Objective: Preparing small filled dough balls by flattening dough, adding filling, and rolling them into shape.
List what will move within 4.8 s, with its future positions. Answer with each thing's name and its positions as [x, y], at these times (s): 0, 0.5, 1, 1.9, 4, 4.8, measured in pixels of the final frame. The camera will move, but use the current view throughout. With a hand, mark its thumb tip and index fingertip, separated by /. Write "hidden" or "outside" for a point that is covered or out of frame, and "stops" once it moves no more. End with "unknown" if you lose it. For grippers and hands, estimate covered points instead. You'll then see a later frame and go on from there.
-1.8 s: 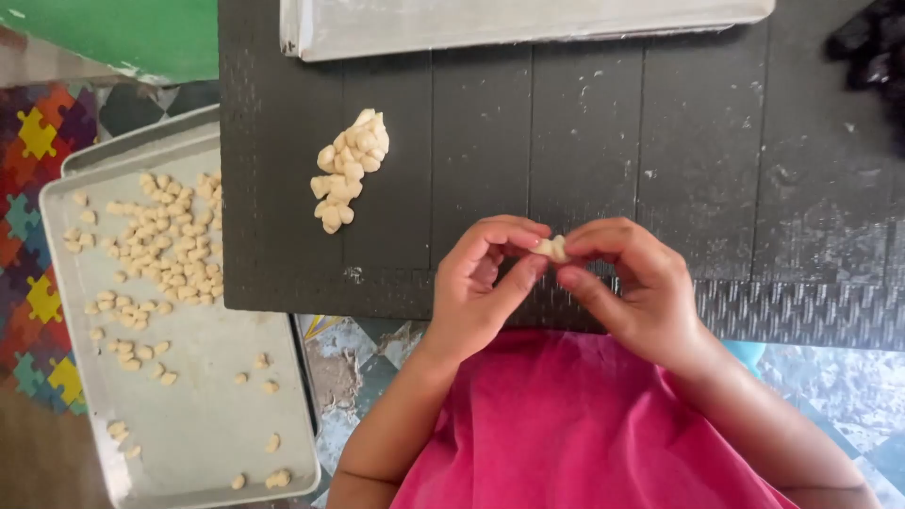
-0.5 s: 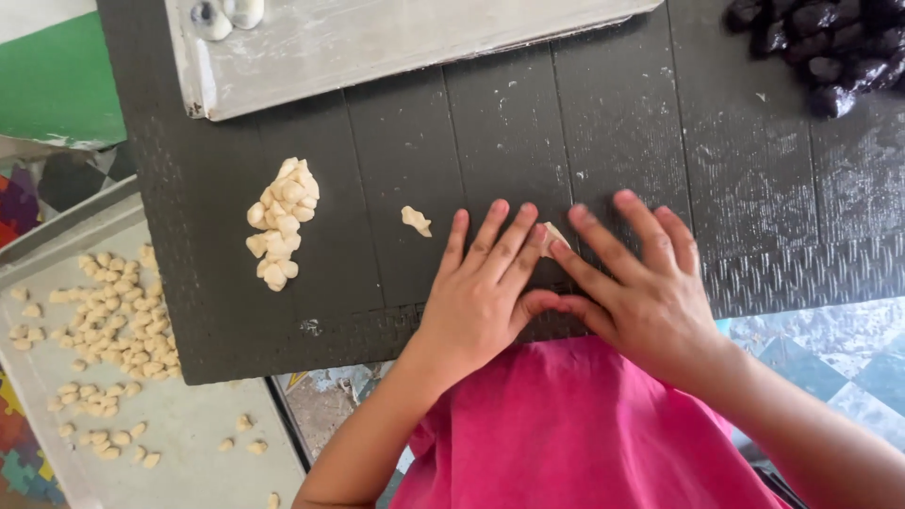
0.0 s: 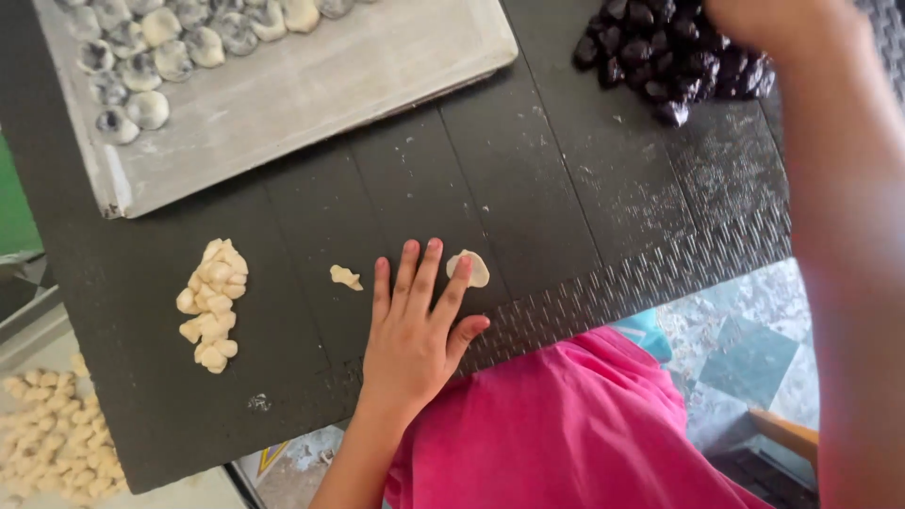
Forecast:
pale dough piece: [470, 267] [467, 268] [466, 277] [463, 290] [554, 110] [533, 127]
pale dough piece: [345, 277] [345, 277] [345, 277] [345, 277] hidden [458, 276]
left hand: [489, 321]/[468, 258] [497, 340]/[479, 275] [456, 274]/[456, 274] [459, 299]/[443, 272] [210, 386]/[182, 373] [399, 307]/[389, 275]

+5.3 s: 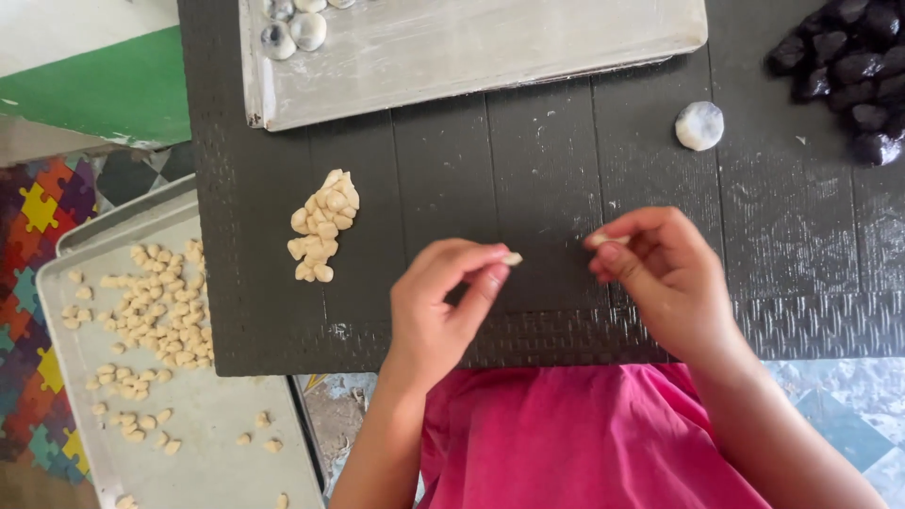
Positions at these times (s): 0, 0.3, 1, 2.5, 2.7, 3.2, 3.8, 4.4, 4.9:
pale dough piece: [608, 240] [597, 245] [568, 256] [568, 256] [568, 256] [572, 263] [556, 263] [567, 269] [567, 269]
pale dough piece: [511, 259] [489, 218] [540, 156] stops
pale dough piece: hidden hidden hidden hidden hidden [295, 249] [468, 217] [465, 225] [465, 225]
left hand: [506, 269]/[512, 254] [469, 235]/[481, 213] [531, 337]/[524, 323] [522, 364]/[520, 353] [470, 348]/[483, 338] [274, 259]/[286, 241] [520, 289]/[536, 250] [580, 339]/[574, 267] [558, 264]/[560, 260]
right hand: [603, 250]/[603, 234] [585, 261]/[580, 249] [539, 328]/[526, 306] [532, 365]/[519, 341] [562, 332]/[557, 333] [583, 262]/[573, 243] [550, 302]/[555, 268] [821, 146]/[899, 125] [612, 278]/[615, 256]

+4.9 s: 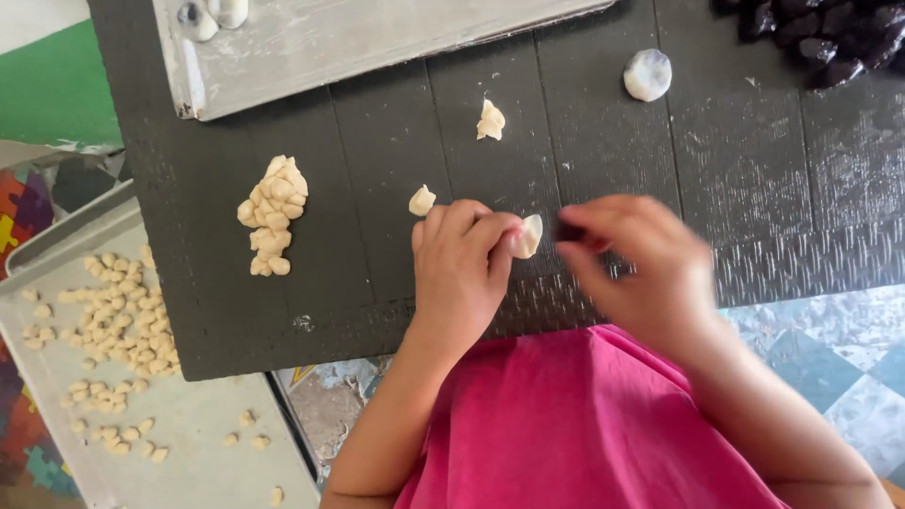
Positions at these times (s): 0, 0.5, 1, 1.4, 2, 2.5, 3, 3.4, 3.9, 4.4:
pale dough piece: [527, 236] [511, 245] [529, 248] [512, 250] [512, 252] [518, 255] [549, 164] [578, 80] stops
pale dough piece: [489, 120] [489, 120] [489, 120] [489, 120] [489, 120] [489, 120] [489, 120] [496, 214] [522, 239] [525, 243]
left hand: [517, 231]/[518, 227] [516, 258]/[510, 226] [525, 279]/[505, 240] [512, 266]/[510, 246] [454, 246]/[458, 230] [451, 254]/[463, 244] [449, 253]/[462, 250] [489, 272]/[486, 226] [540, 303]/[522, 231] [506, 239]/[506, 226]
right hand: [570, 241]/[570, 217] [512, 251]/[519, 236] [529, 250]/[529, 237] [518, 259]/[515, 240] [502, 257]/[502, 205] [499, 268]/[507, 236] [498, 143]/[514, 112] [508, 236]/[497, 221] [618, 214]/[600, 172] [639, 190]/[647, 174]

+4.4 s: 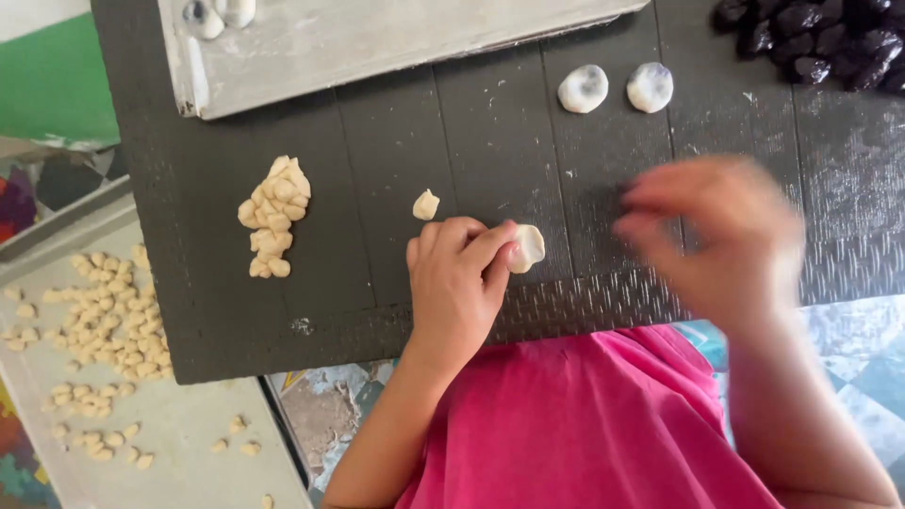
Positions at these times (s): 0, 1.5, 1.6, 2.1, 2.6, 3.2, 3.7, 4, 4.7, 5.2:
pale dough piece: [526, 247] [522, 250] [527, 243] [528, 256] [525, 265] [523, 106] stops
pale dough piece: [426, 205] [426, 205] [426, 205] [426, 205] hidden hidden [522, 239] [520, 241] [522, 244] [516, 265]
left hand: [509, 243]/[510, 230] [520, 268]/[520, 257] [520, 256]/[521, 249] [498, 266]/[502, 247] [435, 217]/[434, 199] [521, 282]/[508, 227] [535, 313]/[522, 243] [534, 313]/[522, 249] [519, 243]/[516, 239] [513, 270]/[505, 258]
right hand: [642, 197]/[650, 182] [545, 252]/[528, 242] [542, 240]/[524, 229] [515, 265]/[514, 207] [518, 266]/[523, 251] [517, 258]/[510, 242] [705, 96]/[692, 77] [776, 60]/[789, 20] [536, 256]/[534, 234] [517, 267]/[517, 250]

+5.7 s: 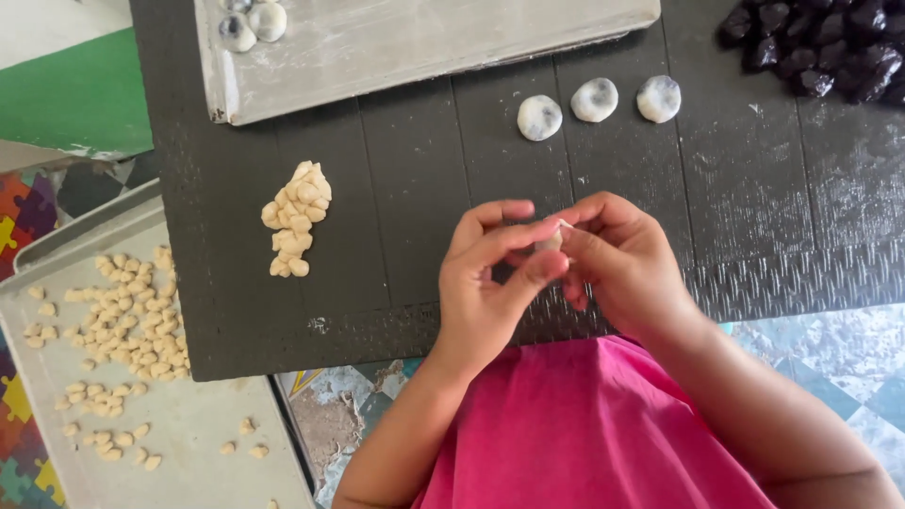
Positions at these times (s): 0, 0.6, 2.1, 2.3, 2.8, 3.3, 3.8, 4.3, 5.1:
pale dough piece: [553, 238] [534, 255] [635, 162] stops
pale dough piece: hidden hidden [526, 288] [546, 228] [554, 248] [550, 239] [551, 263] [543, 240] [538, 253]
left hand: [566, 268]/[546, 224] [537, 259]/[525, 229] [529, 306]/[516, 282] [555, 305]/[539, 233] [572, 318]/[559, 241] [549, 243]/[542, 242] [550, 266]/[552, 248] [557, 273]/[543, 240] [523, 261]/[517, 217]
right hand: [559, 239]/[558, 229] [549, 253]/[532, 236] [532, 282]/[528, 266] [544, 260]/[546, 244] [781, 100]/[844, 69] [568, 262]/[561, 249] [557, 264]/[555, 249] [549, 248]/[545, 241] [534, 251]/[539, 228]

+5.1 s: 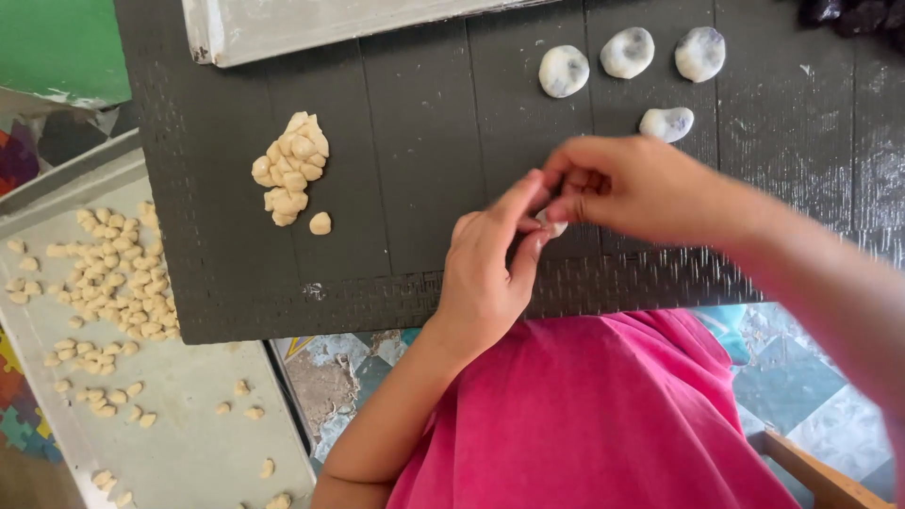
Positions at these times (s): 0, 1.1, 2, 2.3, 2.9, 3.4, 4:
pale dough piece: [552, 222] [597, 118] stops
pale dough piece: [320, 223] [403, 225] [548, 229] [546, 229] [541, 226] [545, 264] [537, 232]
dark purple filling piece: hidden hidden hidden hidden [537, 232] [564, 263] [544, 220]
left hand: [539, 230]/[537, 181] [397, 234]/[393, 223] [560, 303]/[550, 231] [562, 303]/[560, 237] [535, 224]/[530, 222] [542, 268]/[541, 244] [552, 248]/[538, 209]
right hand: [551, 220]/[557, 194] [549, 225]/[551, 205] outside outside [554, 261]/[543, 248] [550, 276]/[546, 243] [553, 229]/[542, 218]

